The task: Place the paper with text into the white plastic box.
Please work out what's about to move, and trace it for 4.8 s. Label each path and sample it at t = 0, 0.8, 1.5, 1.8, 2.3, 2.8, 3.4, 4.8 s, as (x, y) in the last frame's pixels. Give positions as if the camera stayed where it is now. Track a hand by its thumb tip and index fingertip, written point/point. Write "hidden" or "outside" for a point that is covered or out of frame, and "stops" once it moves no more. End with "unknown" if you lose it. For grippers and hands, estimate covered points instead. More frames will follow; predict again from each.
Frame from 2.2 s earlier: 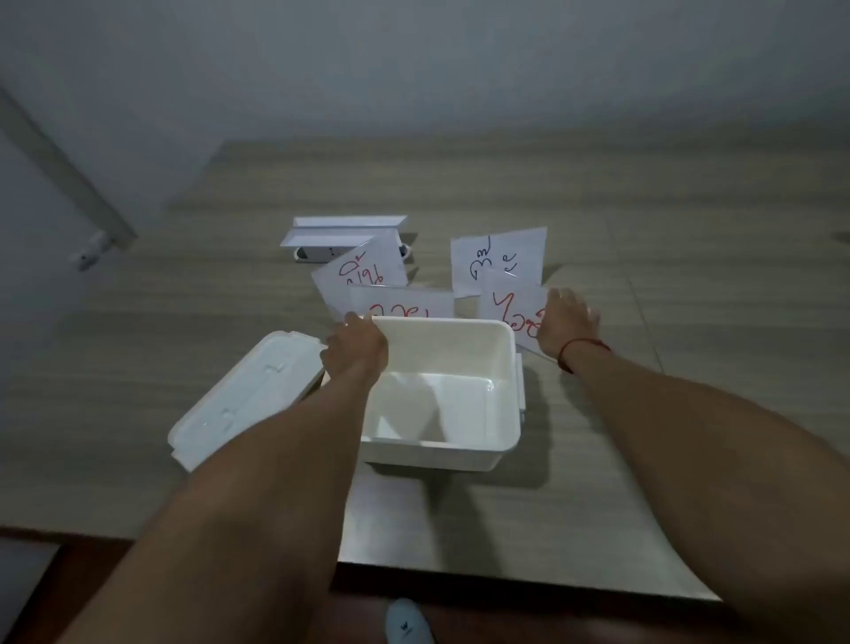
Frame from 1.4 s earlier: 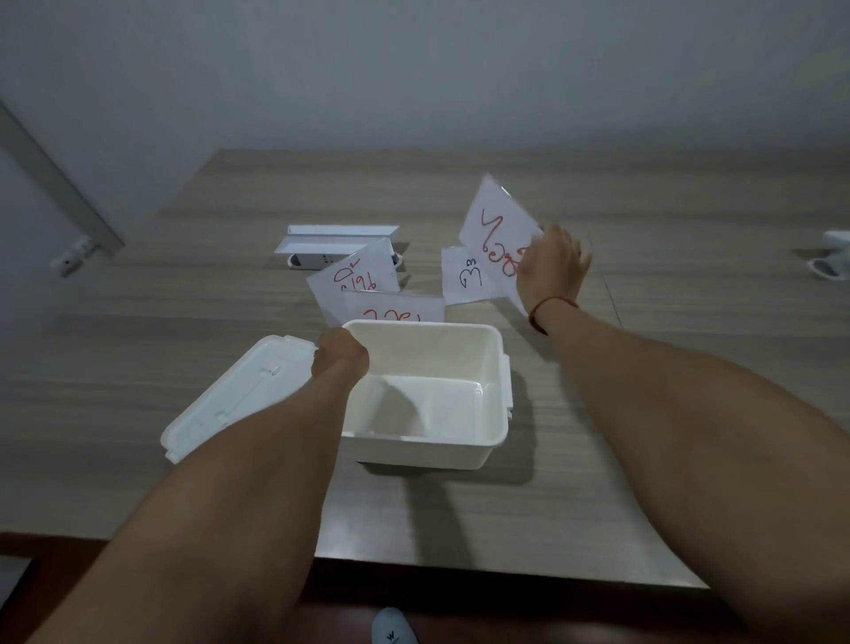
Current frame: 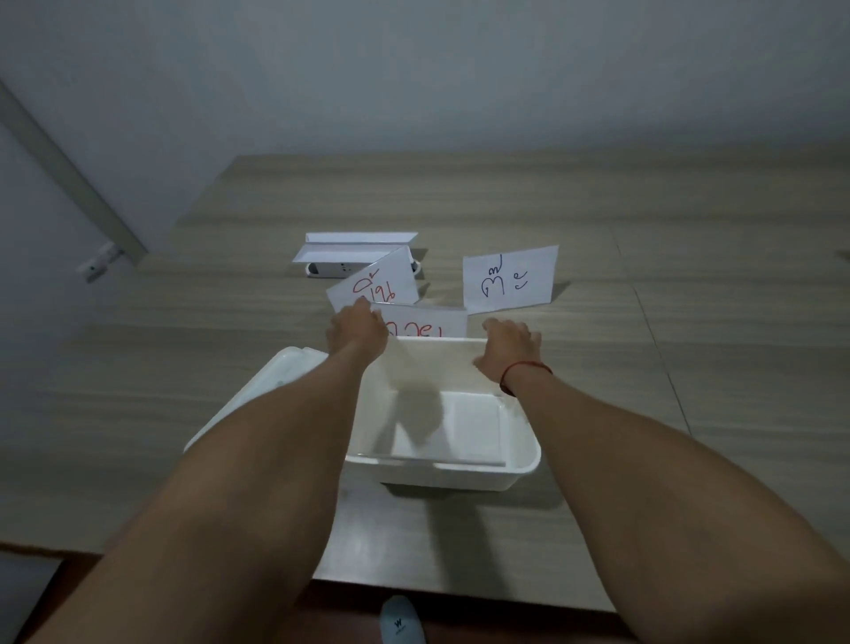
white plastic box: (441, 413) (451, 420) (449, 421) (448, 409) (442, 414) (441, 420) (447, 414) (450, 387)
paper card with red looping text: (422, 324) (440, 323) (448, 325) (447, 414) (445, 414) (445, 414) (445, 414) hidden
paper card with red text มิ้น: (376, 285) (376, 285) (376, 285) (376, 285) (377, 277) (396, 294) (401, 273) hidden
left hand: (375, 310)/(368, 311) (411, 315)/(420, 300) (437, 278)/(423, 281) (446, 373)/(429, 380) (396, 286)/(386, 310) (376, 277)/(366, 275) (372, 245)/(364, 253) (370, 356)/(364, 345)
right hand: (483, 355)/(486, 332) (474, 359)/(480, 345) (525, 347)/(513, 347) (525, 345)/(517, 334) (440, 353)/(451, 350) (428, 357)/(447, 341) (456, 355)/(470, 346) (531, 344)/(519, 311)

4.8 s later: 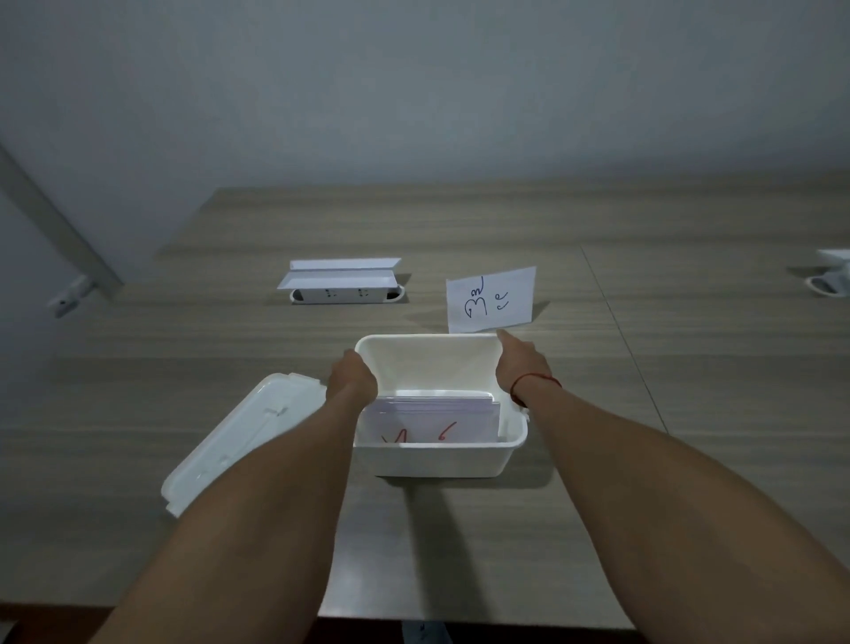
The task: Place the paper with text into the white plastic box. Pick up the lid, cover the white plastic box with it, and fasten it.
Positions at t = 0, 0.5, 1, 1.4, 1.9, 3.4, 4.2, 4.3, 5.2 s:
white plastic box: (438, 405) (443, 379) (445, 379) (441, 381) (443, 389) (445, 386) (441, 418) stops
white plastic lid with handle: (242, 436) (242, 436) (242, 436) (242, 436) (242, 436) (242, 436) (273, 433) (270, 435) (202, 309)
paper card with dark blue text: (490, 300) (487, 291) (483, 302) (478, 273) (447, 290) hidden hidden hidden hidden
left hand: (358, 376)/(352, 366) (376, 309)/(362, 326) (375, 310)/(358, 326) (364, 320)/(356, 334) (361, 338)/(365, 351) (363, 337)/(371, 350) (193, 414)/(183, 437) (176, 442)/(167, 467) outside/(54, 333)
right hand: (515, 358)/(502, 327) (481, 283)/(486, 268) (486, 284)/(479, 283) (478, 259)/(468, 241) (441, 242)/(436, 240) (486, 340)/(518, 321) (277, 348)/(302, 340) (262, 364)/(288, 354) (276, 218)/(280, 265)

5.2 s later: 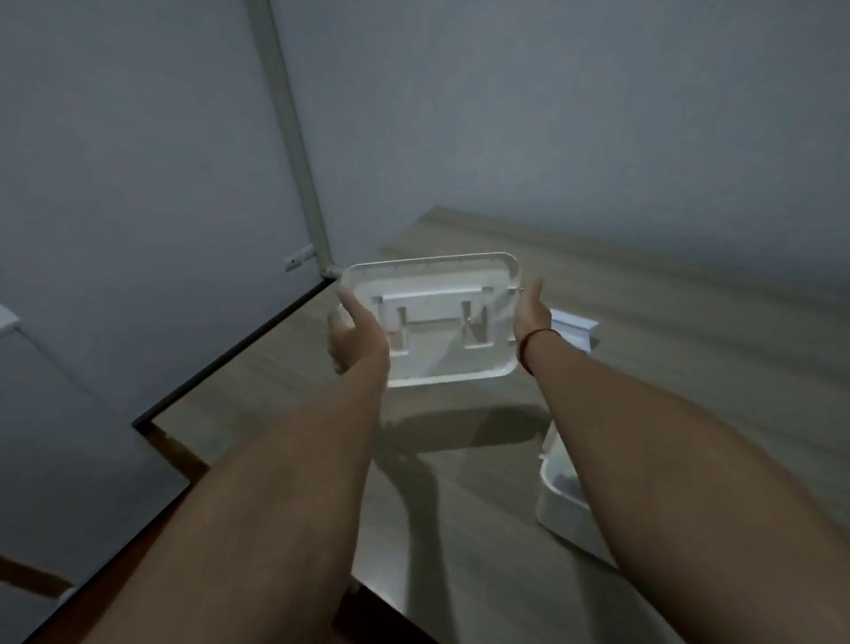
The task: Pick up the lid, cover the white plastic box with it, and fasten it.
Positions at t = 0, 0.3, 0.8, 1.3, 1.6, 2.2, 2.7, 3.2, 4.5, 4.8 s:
white plastic box: (571, 498) (571, 498) (571, 498) (571, 498) (571, 498) (571, 498) (571, 498) (571, 498) (571, 498) (617, 533)
white plastic lid with handle: (433, 320) (481, 310) (616, 373) (653, 449) (641, 460) (639, 465) stops
left hand: (334, 287)/(342, 309) (376, 294)/(395, 307) (547, 357)/(530, 358) (584, 409)/(559, 413) (574, 423)/(554, 433) (575, 428)/(549, 429) (575, 424)/(538, 432) (569, 423)/(559, 439) (617, 434)/(561, 409) (620, 466)/(555, 426)
right hand: (536, 267)/(509, 304) (575, 310)/(583, 308) (727, 385)/(745, 399) (793, 486)/(795, 497) (775, 501)/(760, 511) (761, 502)/(766, 518) (753, 494)/(751, 528) (756, 493)/(767, 536) (708, 471)/(761, 494) (691, 500)/(780, 498)

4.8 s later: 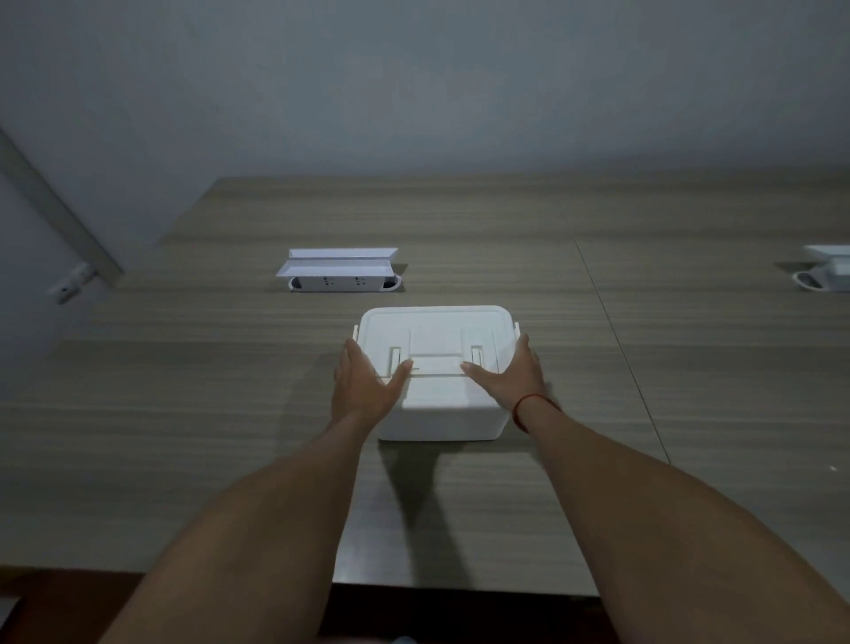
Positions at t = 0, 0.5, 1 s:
white plastic box: (440, 416) (433, 343) (433, 326)
white plastic lid with handle: (437, 356) (435, 310) (435, 288)
left hand: (408, 359)/(356, 350) (397, 305)/(360, 306) (396, 295)/(365, 299)
right hand: (463, 362)/(524, 334) (467, 305)/(509, 295) (478, 301)/(505, 303)

